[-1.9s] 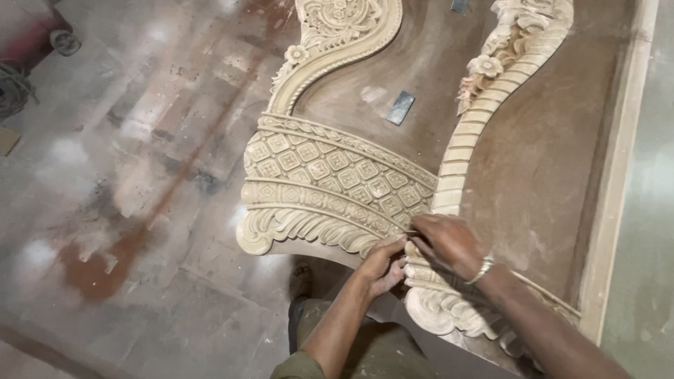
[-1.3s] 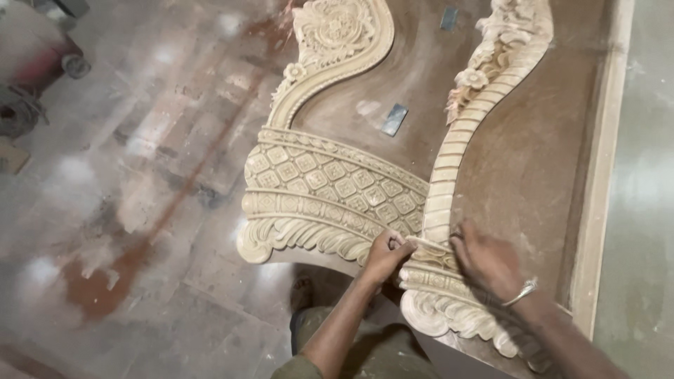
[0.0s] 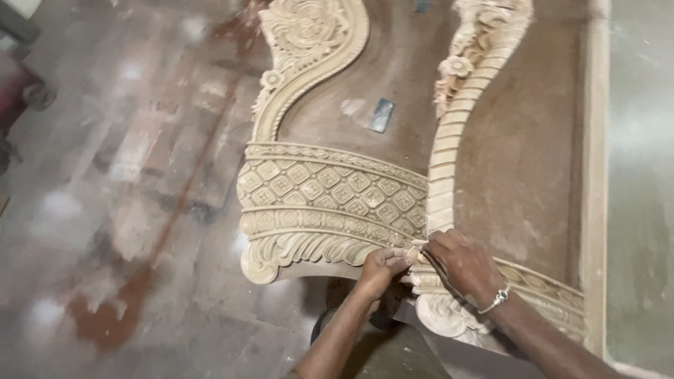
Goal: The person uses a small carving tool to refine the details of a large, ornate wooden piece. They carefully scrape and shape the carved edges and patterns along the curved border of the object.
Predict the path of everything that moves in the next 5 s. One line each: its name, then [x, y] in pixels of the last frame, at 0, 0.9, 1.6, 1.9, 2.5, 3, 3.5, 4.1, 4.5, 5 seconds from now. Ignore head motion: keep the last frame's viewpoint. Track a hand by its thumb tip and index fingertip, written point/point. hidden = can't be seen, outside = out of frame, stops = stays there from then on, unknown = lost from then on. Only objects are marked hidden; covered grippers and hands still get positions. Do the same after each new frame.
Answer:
small dark scraping tool: hidden [436, 252] [464, 253] [468, 256] [498, 263] [488, 260] [498, 260] [551, 266] [514, 263] [540, 262]
left hand: [407, 257]/[411, 254] [423, 254]/[420, 243] [435, 257]/[418, 237] [436, 257]/[418, 239] [482, 273]/[461, 243] [481, 275]/[461, 244] [484, 275]/[463, 244] [498, 285]/[486, 258] [507, 290]/[490, 262] [509, 295]/[495, 264]
right hand: [417, 253]/[418, 249] [457, 255]/[450, 251] [476, 258]/[479, 257] [474, 257]/[468, 255] [497, 264]/[495, 261] [496, 263]/[491, 262] [492, 261]/[496, 256] [531, 270]/[536, 271] [511, 268]/[514, 264] [516, 257]/[519, 254]

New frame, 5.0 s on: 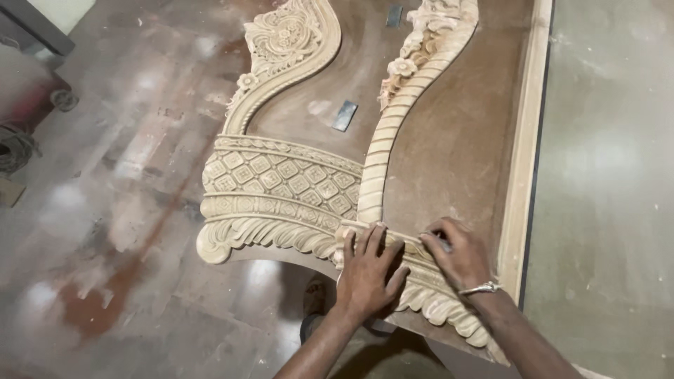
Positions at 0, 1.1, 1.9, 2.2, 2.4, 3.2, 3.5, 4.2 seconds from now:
small dark scraping tool: [441, 241] [445, 254] hidden hidden hidden [498, 281] [496, 287] hidden
left hand: [403, 267]/[396, 238] [426, 267]/[416, 240] [444, 279]/[437, 251] [444, 280]/[436, 251] [448, 276]/[439, 248] [462, 300]/[464, 266] [443, 285]/[443, 260] [391, 265]/[388, 240]
right hand: [420, 235]/[425, 234] [444, 255]/[443, 249] [464, 267]/[466, 262] [469, 268]/[466, 264] [467, 264]/[472, 260] [495, 287]/[500, 278] [483, 287]/[488, 282] [440, 260]/[443, 253]

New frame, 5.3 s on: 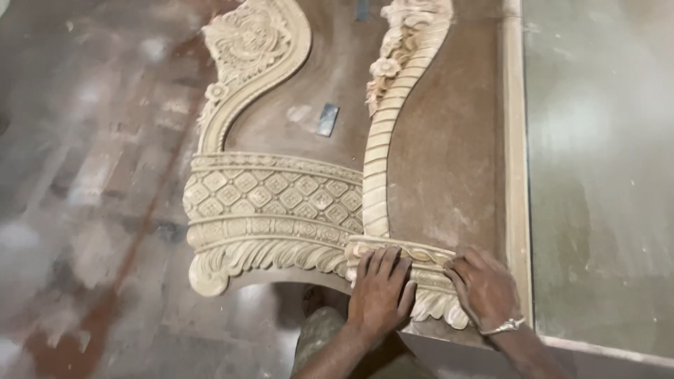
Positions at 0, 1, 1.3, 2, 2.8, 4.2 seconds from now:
small dark scraping tool: [451, 267] [467, 289] [451, 272] [440, 273] [419, 265] [372, 246]
left hand: [413, 281]/[405, 256] [450, 282]/[454, 284] [418, 272]/[410, 259] [395, 270]/[387, 255] [365, 272]/[363, 249] [349, 264]/[345, 250]
right hand: [439, 264]/[443, 259] [458, 292]/[465, 268] [446, 276]/[445, 269] [428, 269]/[429, 262] [411, 267]/[410, 262] [365, 247]/[367, 230]

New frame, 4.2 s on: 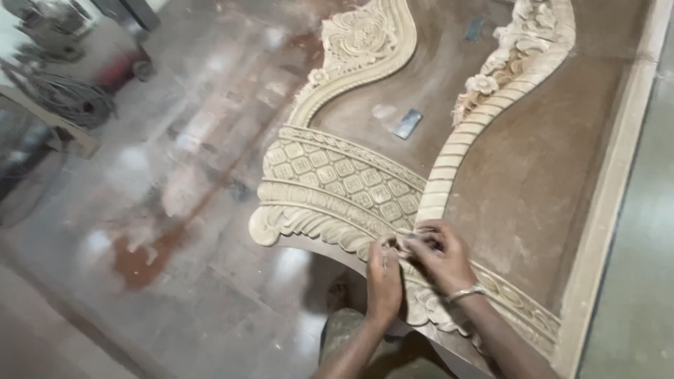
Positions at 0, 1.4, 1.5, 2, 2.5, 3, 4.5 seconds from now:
small dark scraping tool: [419, 240] [480, 273] [475, 276] [481, 280] [477, 281] [462, 276] [382, 246]
carved wooden panel with rope-twist border: [521, 179] [521, 179] [521, 179] [521, 179] [521, 179] [521, 179] [501, 165]
left hand: [393, 248]/[392, 235] [425, 261]/[426, 247] [429, 259]/[438, 249] [430, 265]/[439, 250] [390, 235]/[385, 229] [384, 223]/[379, 222] [372, 209]/[383, 236]
right hand: [412, 238]/[419, 225] [476, 266]/[486, 259] [478, 266]/[488, 260] [482, 266]/[487, 267] [474, 264]/[484, 262] [454, 262]/[455, 264] [372, 266]/[382, 245]

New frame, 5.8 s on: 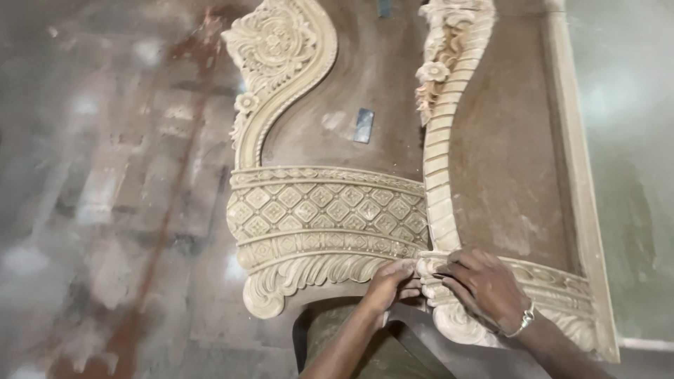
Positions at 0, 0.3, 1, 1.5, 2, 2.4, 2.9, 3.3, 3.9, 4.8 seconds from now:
small dark scraping tool: [440, 275] [443, 272] [434, 273] hidden hidden hidden [445, 261] [449, 268] [455, 275] [460, 274]
left hand: [408, 267]/[421, 262] [413, 269]/[422, 263] [411, 266]/[426, 263] [410, 261]/[416, 263] [413, 261]/[424, 256] [420, 258]/[434, 256] [420, 257]/[438, 255] [420, 257]/[434, 253] [417, 257]/[435, 254] [430, 271]/[436, 264]
right hand: [442, 280]/[441, 269] [433, 279]/[432, 273] [433, 274]/[439, 267] [428, 268]/[429, 261] [428, 264]/[422, 257] [432, 260]/[425, 257] [454, 274]/[450, 262] [456, 283]/[441, 266] [459, 288]/[433, 267] [463, 280]/[458, 265]

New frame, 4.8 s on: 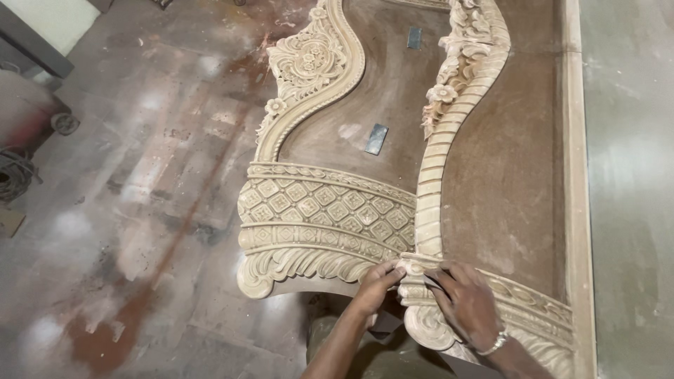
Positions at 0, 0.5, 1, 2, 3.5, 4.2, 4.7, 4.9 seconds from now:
small dark scraping tool: [432, 279] [425, 275] [427, 278] [415, 273] hidden [441, 275] [448, 266] [447, 266]
left hand: [402, 268]/[410, 265] [399, 270]/[407, 267] [397, 267]/[407, 266] [397, 264]/[402, 273] [405, 262]/[413, 263] [418, 265]/[409, 259] [414, 263]/[403, 255] [414, 262]/[399, 253]
right hand: [433, 284]/[431, 270] [418, 276]/[417, 267] [423, 288]/[423, 280] [412, 274]/[418, 273] [430, 277]/[425, 269] [441, 272]/[444, 268] [448, 267]/[446, 257] [445, 268]/[445, 261]

